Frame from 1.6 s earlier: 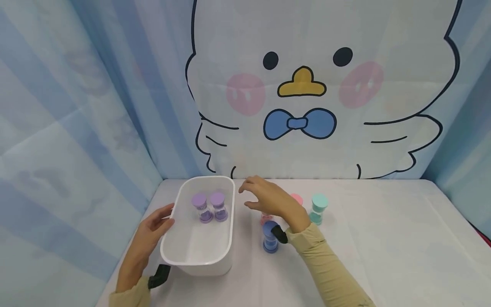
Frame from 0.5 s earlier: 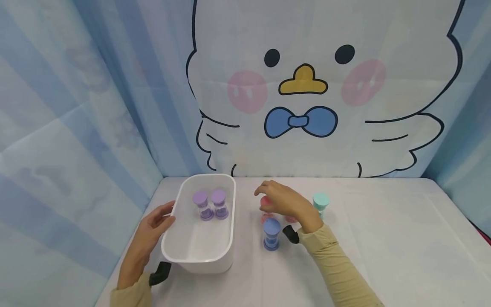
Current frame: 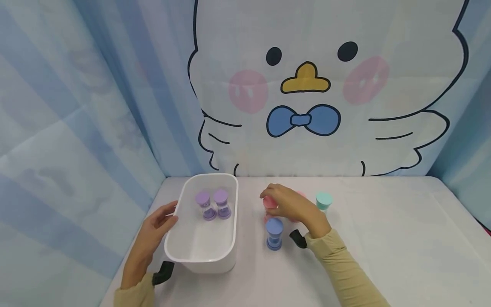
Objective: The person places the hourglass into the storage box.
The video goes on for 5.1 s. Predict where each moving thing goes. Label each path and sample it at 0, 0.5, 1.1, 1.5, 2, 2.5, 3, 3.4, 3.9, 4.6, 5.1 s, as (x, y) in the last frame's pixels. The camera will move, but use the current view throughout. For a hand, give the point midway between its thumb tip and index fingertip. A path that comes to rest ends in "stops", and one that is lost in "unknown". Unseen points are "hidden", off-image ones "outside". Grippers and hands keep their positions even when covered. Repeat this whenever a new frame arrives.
pink hourglass: (270, 209) (269, 210) (266, 207) (263, 203) (262, 198) (256, 194) (250, 189) (248, 186) (241, 185) (232, 185) (221, 188)
right hand: (265, 206) (265, 206) (263, 202) (261, 198) (259, 194) (253, 188) (247, 182) (244, 180) (238, 179) (228, 178) (217, 182)

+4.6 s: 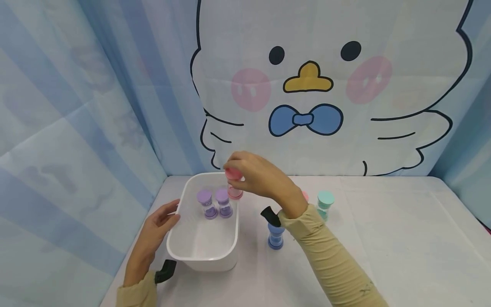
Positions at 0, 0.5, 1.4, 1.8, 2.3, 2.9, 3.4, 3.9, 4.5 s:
pink hourglass: (235, 183) (225, 186) (212, 196) (210, 200) (208, 204) (208, 209) (206, 213) (204, 215) (204, 219)
right hand: (230, 177) (220, 180) (206, 189) (204, 192) (202, 197) (203, 202) (201, 204) (198, 207) (198, 211)

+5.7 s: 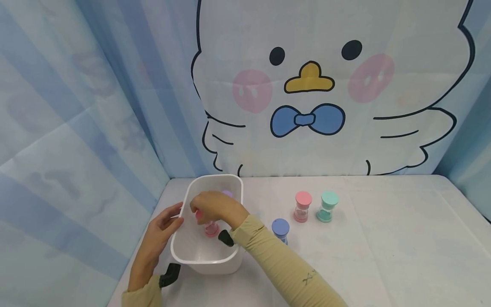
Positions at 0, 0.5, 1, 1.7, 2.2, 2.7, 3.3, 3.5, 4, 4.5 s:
right hand: (199, 217) (194, 212) (199, 209) (211, 207) (220, 206) (227, 210) (246, 211) (251, 212) (261, 216) (268, 221)

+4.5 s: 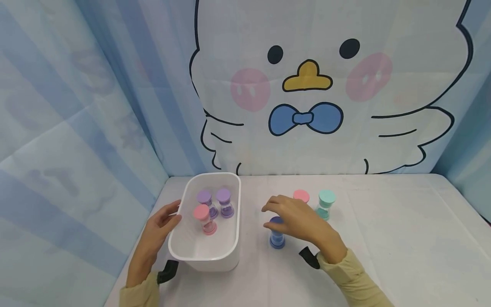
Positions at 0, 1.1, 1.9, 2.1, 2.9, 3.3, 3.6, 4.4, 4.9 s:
blue hourglass: (277, 234) (277, 232) (276, 232) (274, 229) (267, 217) (264, 213) (261, 210) (255, 205) (248, 200)
right hand: (265, 220) (271, 227) (272, 226) (269, 222) (263, 212) (260, 208) (258, 205) (251, 199) (245, 196)

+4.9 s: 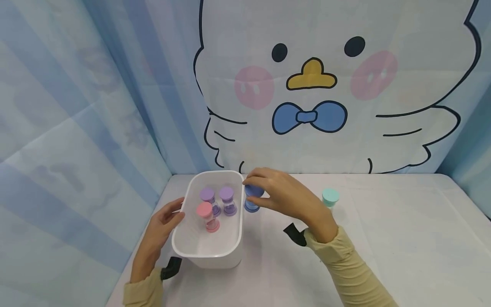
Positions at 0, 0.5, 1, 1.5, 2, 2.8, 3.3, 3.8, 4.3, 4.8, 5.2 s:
blue hourglass: (253, 197) (251, 195) (242, 195) (238, 195) (230, 197) (227, 203) (227, 209) (226, 213) (225, 214) stops
right hand: (248, 195) (245, 192) (236, 191) (231, 191) (225, 194) (221, 199) (220, 205) (218, 209) (218, 212) (218, 215) (218, 217)

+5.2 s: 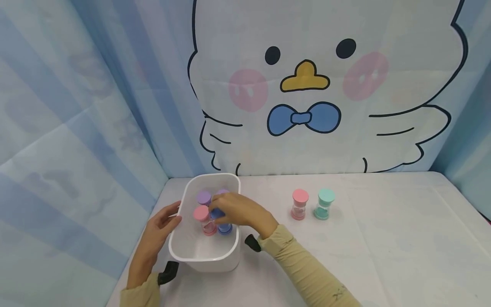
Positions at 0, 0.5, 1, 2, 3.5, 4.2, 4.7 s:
right hand: (214, 219) (215, 221) (215, 222) (218, 214) (252, 203) (268, 201) (279, 198)

